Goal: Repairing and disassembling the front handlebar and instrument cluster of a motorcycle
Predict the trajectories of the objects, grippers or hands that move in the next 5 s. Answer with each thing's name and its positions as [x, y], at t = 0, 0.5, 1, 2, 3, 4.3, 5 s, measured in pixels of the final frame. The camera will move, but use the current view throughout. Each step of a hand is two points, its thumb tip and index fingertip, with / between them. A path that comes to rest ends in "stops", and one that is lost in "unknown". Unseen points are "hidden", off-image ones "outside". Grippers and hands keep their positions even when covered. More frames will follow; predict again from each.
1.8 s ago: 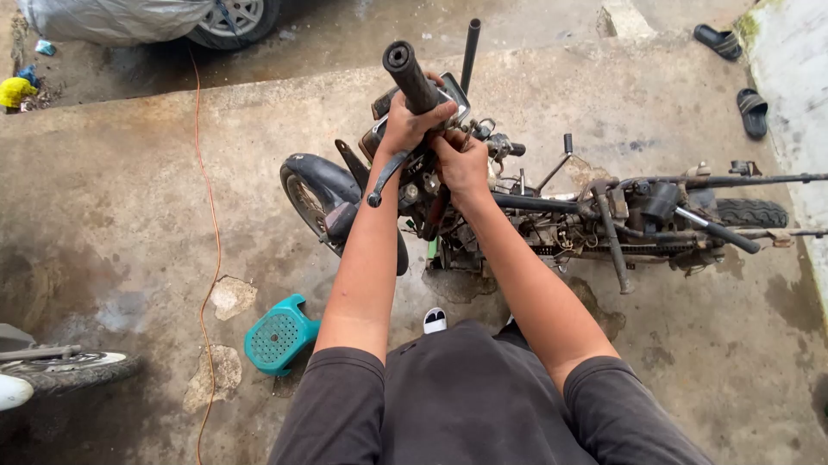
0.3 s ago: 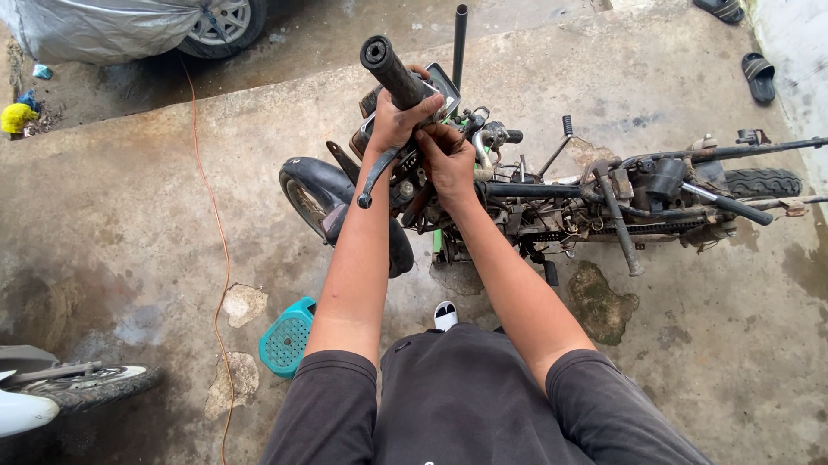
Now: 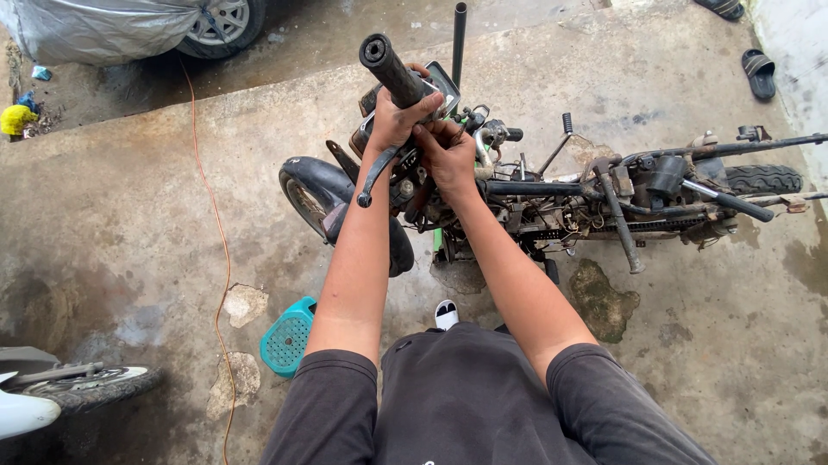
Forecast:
screwdriver with red and black handle: [424, 191] [422, 192] [425, 188] [424, 193] [426, 195] [420, 193] [486, 197]
motorcycle handlebar with instrument cluster: [437, 111] [435, 110] [434, 112] [433, 114] [433, 115] [432, 117] [457, 131]
left hand: [442, 97]/[427, 78] [442, 95]/[427, 78] [441, 97]/[426, 79] [440, 97]/[426, 77] [440, 99]/[425, 79] [440, 99]/[426, 79] [383, 108]/[380, 75]
right hand: [418, 127]/[426, 135] [416, 126]/[425, 134] [415, 129]/[422, 132] [417, 128]/[421, 133] [416, 129]/[421, 131] [434, 131]/[434, 136] [483, 139]/[485, 136]

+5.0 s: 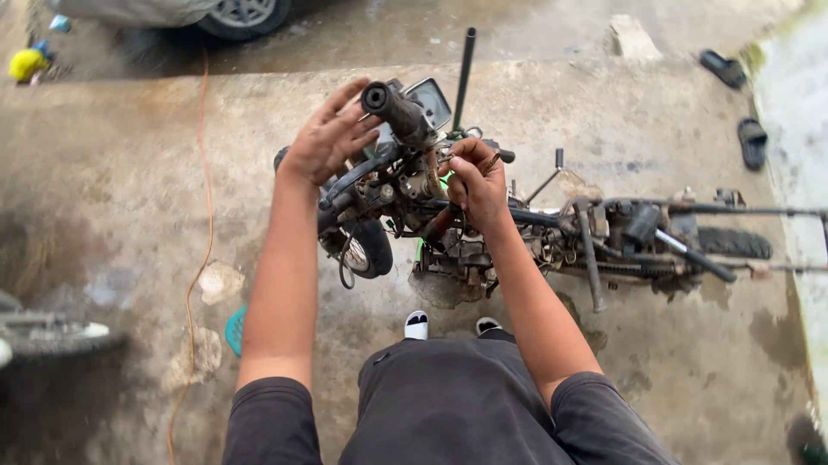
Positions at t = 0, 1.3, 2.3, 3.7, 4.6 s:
screwdriver with red and black handle: [446, 214] outside outside [450, 162] [449, 176]
motorcycle handlebar with instrument cluster: [428, 149] [428, 149] [428, 149] [412, 150] [411, 155]
left hand: [360, 115]/[365, 84] outside outside [368, 109]/[372, 102] [324, 149]/[332, 143]
right hand: [451, 160]/[454, 158] outside outside [438, 152]/[426, 137] [446, 176]/[423, 161]

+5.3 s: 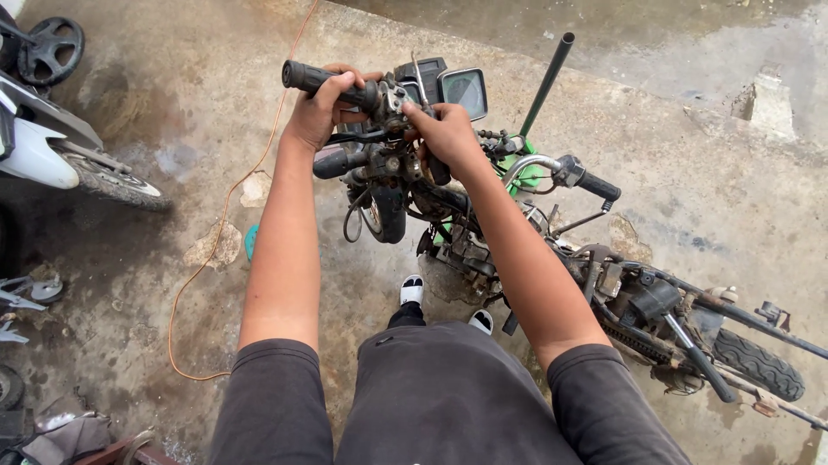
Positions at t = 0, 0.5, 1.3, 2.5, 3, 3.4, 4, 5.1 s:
screwdriver with red and black handle: [430, 129] [427, 121] [393, 105] [437, 165] [438, 165] [438, 167] [439, 165] [457, 165]
motorcycle handlebar with instrument cluster: [414, 119] [410, 117] [399, 113] [448, 137] [449, 136] stops
left hand: [352, 77]/[358, 87] [351, 77]/[357, 85] [358, 75]/[371, 80] [362, 76]/[368, 83] [362, 76]/[369, 81] [361, 76]/[369, 83] [360, 77]/[367, 82] [406, 95]/[415, 90]
right hand: [404, 103]/[410, 123] [408, 101]/[409, 121] [391, 115]/[409, 113] [437, 170]/[429, 148] [438, 174]/[431, 151] [438, 174]/[430, 151] [445, 168]/[434, 149] [445, 176]/[454, 141]

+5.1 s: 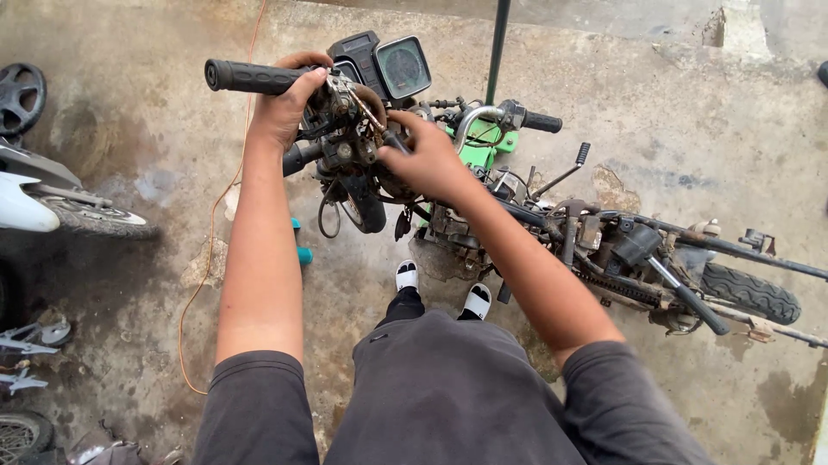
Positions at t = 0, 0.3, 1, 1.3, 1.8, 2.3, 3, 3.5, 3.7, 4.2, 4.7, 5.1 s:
screwdriver with red and black handle: [391, 138] [397, 137] [393, 134] [395, 136] [392, 133] [394, 130] [399, 126] [402, 120] [405, 115] [409, 119] [396, 127] [388, 137]
left hand: [324, 75]/[333, 69] [321, 73]/[330, 69] [320, 70]/[328, 63] [320, 70]/[326, 65] [314, 61]/[323, 60] stops
right hand: [379, 152]/[385, 114] [423, 132]/[394, 146] [397, 160]/[420, 131] [402, 159]/[419, 139] [403, 163]/[429, 134] [413, 162]/[428, 134] [421, 147]/[426, 134] [426, 136]/[428, 127] [438, 124]/[434, 124] [447, 122]/[438, 133] [413, 152]/[422, 134] [399, 172]/[398, 152]

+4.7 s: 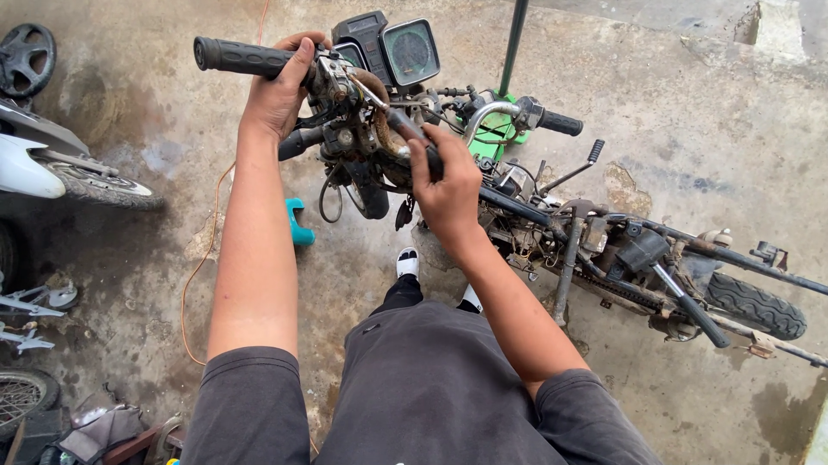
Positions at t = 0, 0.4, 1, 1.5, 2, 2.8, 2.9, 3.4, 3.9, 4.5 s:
screwdriver with red and black handle: [397, 120] [388, 131] [396, 125] [391, 153] [393, 176] [398, 182] [395, 188] [393, 169] [387, 172] [387, 166]
motorcycle handlebar with instrument cluster: [380, 98] [383, 99] [383, 98] [381, 106] [381, 114] [377, 115] [378, 111] [379, 92] [376, 96] [389, 105]
left hand: [312, 42]/[323, 40] [314, 43]/[325, 43] [316, 43]/[326, 43] [336, 76]/[343, 63] [340, 96]/[339, 82] [343, 92]/[343, 78] [338, 93]/[345, 80] [426, 187]/[392, 180] [404, 183]/[383, 186] [393, 179]/[405, 181]
right hand: [413, 148]/[424, 129] [398, 167]/[397, 147] [416, 141]/[415, 150] [380, 130]/[371, 143] [383, 153]/[372, 156] [368, 140]/[362, 141] [363, 141]/[369, 149] [362, 127]/[382, 128] [369, 115]/[352, 45] [480, 91]/[504, 107]

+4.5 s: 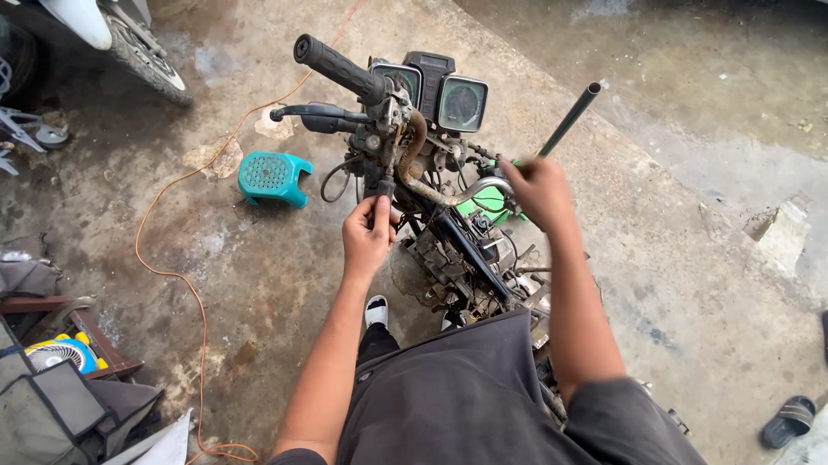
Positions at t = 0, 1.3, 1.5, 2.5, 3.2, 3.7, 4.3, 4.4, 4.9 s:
motorcycle handlebar with instrument cluster: [417, 136] [417, 134] [419, 136] [429, 123] stops
left hand: [385, 198]/[395, 204] [375, 191]/[388, 204] [388, 198]/[381, 194] [400, 200]/[379, 192] [368, 199]/[384, 198] [405, 205]/[388, 200] [403, 200]/[396, 202] [388, 194]/[401, 199] [380, 187]/[399, 194]
right hand: [493, 165]/[507, 187] [410, 126]/[405, 93] [406, 125]/[407, 95] [388, 126]/[384, 137] [391, 142]/[393, 147] [393, 137]/[399, 142] [402, 140]/[399, 140] [395, 149]/[386, 149] [388, 143]/[394, 152]

